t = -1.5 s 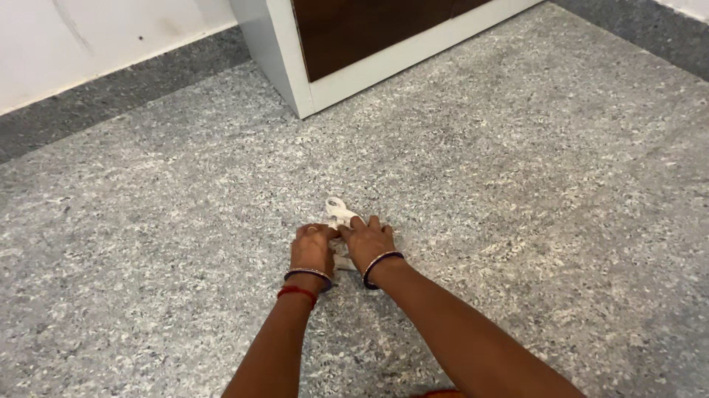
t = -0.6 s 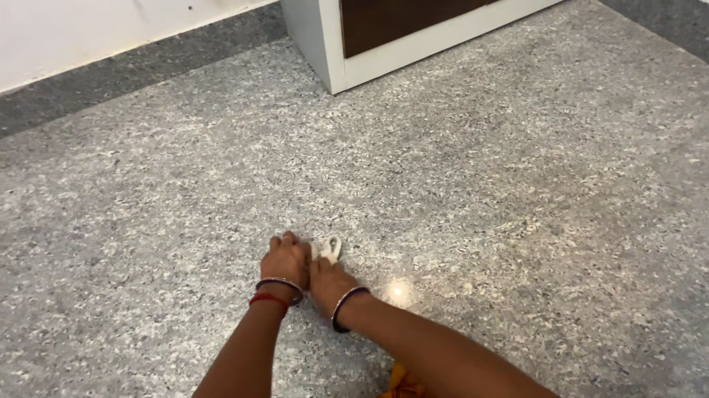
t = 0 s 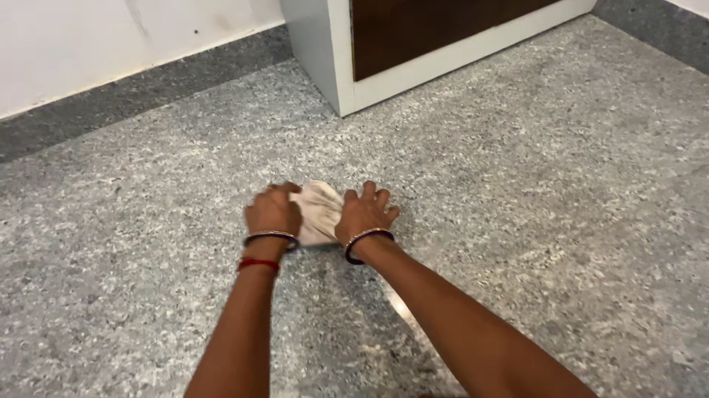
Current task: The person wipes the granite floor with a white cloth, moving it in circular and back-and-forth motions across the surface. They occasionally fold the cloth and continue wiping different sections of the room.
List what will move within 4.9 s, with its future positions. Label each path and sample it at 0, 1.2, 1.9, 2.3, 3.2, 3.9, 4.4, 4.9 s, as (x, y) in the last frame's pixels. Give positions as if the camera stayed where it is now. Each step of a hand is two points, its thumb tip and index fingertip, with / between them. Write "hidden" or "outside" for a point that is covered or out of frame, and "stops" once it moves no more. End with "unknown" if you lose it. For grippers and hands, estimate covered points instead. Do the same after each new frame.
white cloth: (317, 212) (303, 259) (228, 232) (223, 175) (275, 178) (262, 186) (232, 212) (200, 257)
left hand: (288, 202)/(297, 190) (283, 266)/(284, 257) (198, 224)/(199, 220) (175, 179)/(183, 171) (266, 195)/(257, 172) (293, 210)/(261, 186) (266, 232)/(227, 218) (236, 282)/(202, 263)
right hand: (346, 226)/(351, 203) (296, 299)/(304, 271) (244, 224)/(252, 219) (241, 137)/(250, 139) (279, 164)/(284, 141) (254, 187)/(265, 165) (222, 221)/(227, 197) (191, 269)/(195, 240)

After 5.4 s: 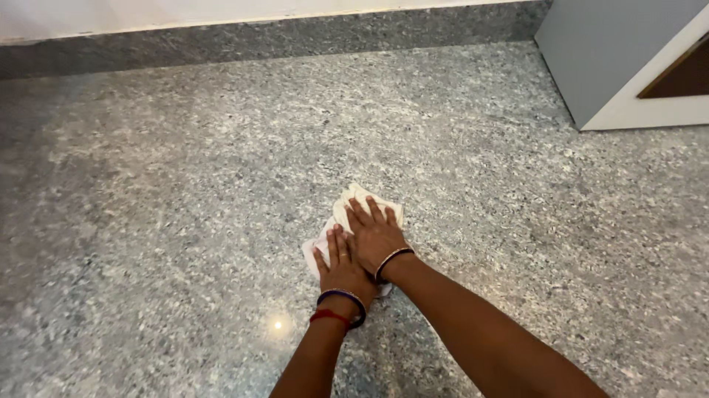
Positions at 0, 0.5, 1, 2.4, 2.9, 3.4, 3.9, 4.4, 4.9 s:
white cloth: (349, 227) (440, 235) (483, 291) (359, 367) (340, 288) (349, 269) (322, 322) (248, 387) outside
left hand: (385, 269)/(351, 232) (459, 283)/(438, 225) (487, 355)/(483, 291) (334, 387)/(344, 366) (307, 251)/(320, 246) (344, 278)/(349, 258) (317, 338)/(331, 309) outside/(257, 380) outside
right hand: (347, 234)/(350, 205) (444, 236)/(468, 210) (479, 317)/(515, 291) (353, 373)/(366, 371) (340, 282)/(356, 288) (366, 281)/(352, 261) (352, 348)/(334, 313) outside/(258, 375) outside

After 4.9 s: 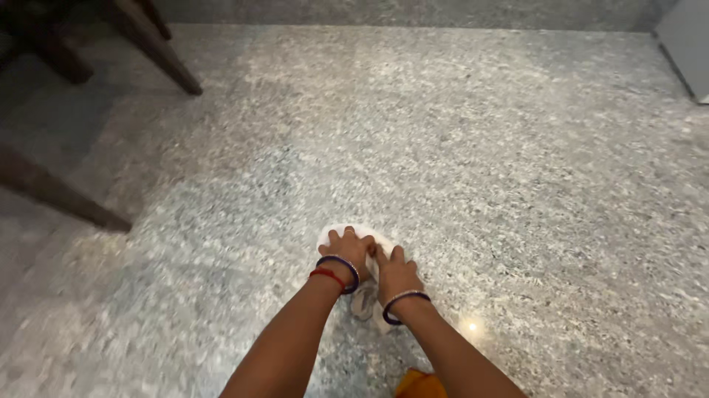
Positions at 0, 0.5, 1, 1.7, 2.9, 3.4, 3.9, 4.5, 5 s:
white cloth: (367, 258) (271, 298) (184, 346) outside outside outside outside outside (147, 296)
left hand: (365, 273)/(371, 254) (268, 320)/(275, 303) (189, 386)/(191, 355) outside outside outside outside outside (128, 299)/(121, 281)
right hand: (382, 288)/(377, 247) (291, 340)/(290, 309) outside/(205, 355) outside/(149, 392) outside outside outside/(1, 373) outside (137, 292)/(139, 261)

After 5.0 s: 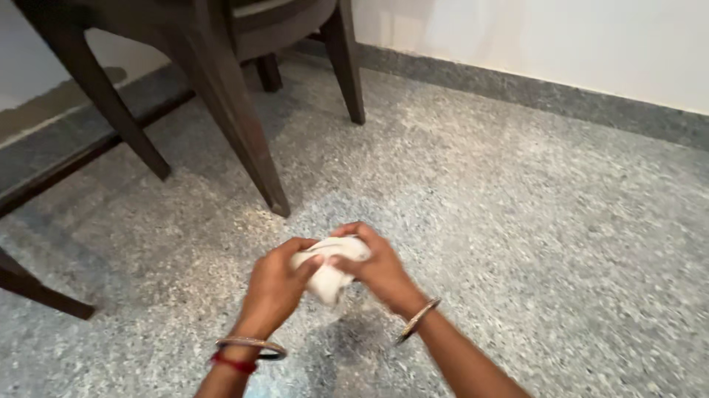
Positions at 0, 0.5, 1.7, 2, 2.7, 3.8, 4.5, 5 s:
white cloth: (331, 265) (442, 253) (553, 294) (565, 352) outside outside (390, 387) (340, 288)
left hand: (318, 262)/(312, 247) (429, 251)/(422, 238) (542, 301)/(544, 280) (557, 363)/(560, 357) (625, 347)/(645, 353) outside outside (326, 273)/(329, 265)
right hand: (332, 259)/(335, 236) (449, 241)/(445, 226) (512, 319)/(535, 294) (514, 385)/(543, 354) outside outside outside (353, 280)/(360, 269)

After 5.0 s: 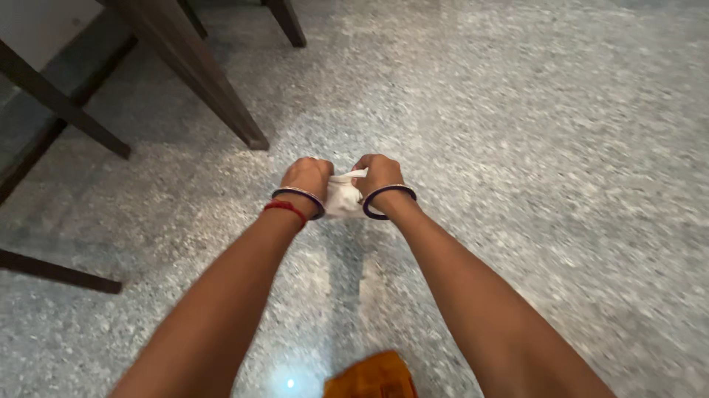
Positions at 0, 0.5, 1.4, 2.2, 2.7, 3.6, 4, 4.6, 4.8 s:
white cloth: (345, 195) (295, 195) (261, 219) (227, 288) (238, 324) (316, 364) outside outside outside
left hand: (327, 185)/(328, 178) (277, 195)/(283, 180) (269, 230)/(267, 217) (232, 312)/(232, 287) (257, 343)/(249, 319) outside/(320, 378) outside outside outside
right hand: (354, 183)/(357, 173) (309, 179)/(301, 168) (270, 230)/(275, 216) (244, 304)/(242, 286) (265, 331)/(259, 315) (324, 397)/(336, 376) outside outside outside

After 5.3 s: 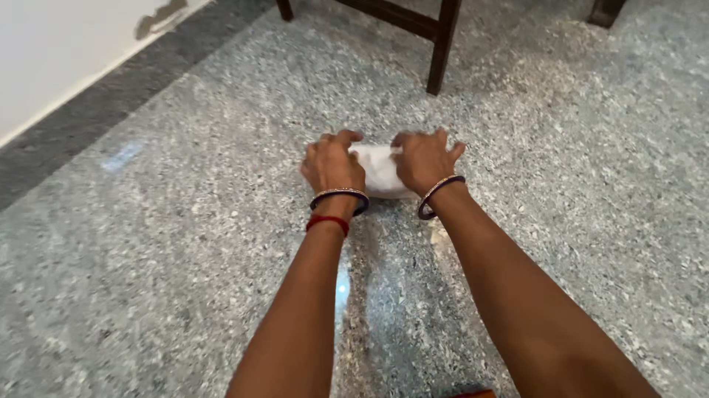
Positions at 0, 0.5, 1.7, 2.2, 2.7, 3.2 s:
white cloth: (379, 170) (365, 184) (162, 334) (35, 280) (64, 269) (179, 250)
left hand: (351, 158)/(355, 140) (379, 208)/(382, 192) (145, 315)/(156, 302) (26, 282)/(16, 265) (63, 261)/(65, 245) (153, 227)/(171, 219)
right hand: (393, 159)/(395, 147) (395, 205)/(392, 193) (175, 326)/(178, 319) (36, 272)/(35, 256) (54, 309)/(52, 234) (169, 241)/(179, 224)

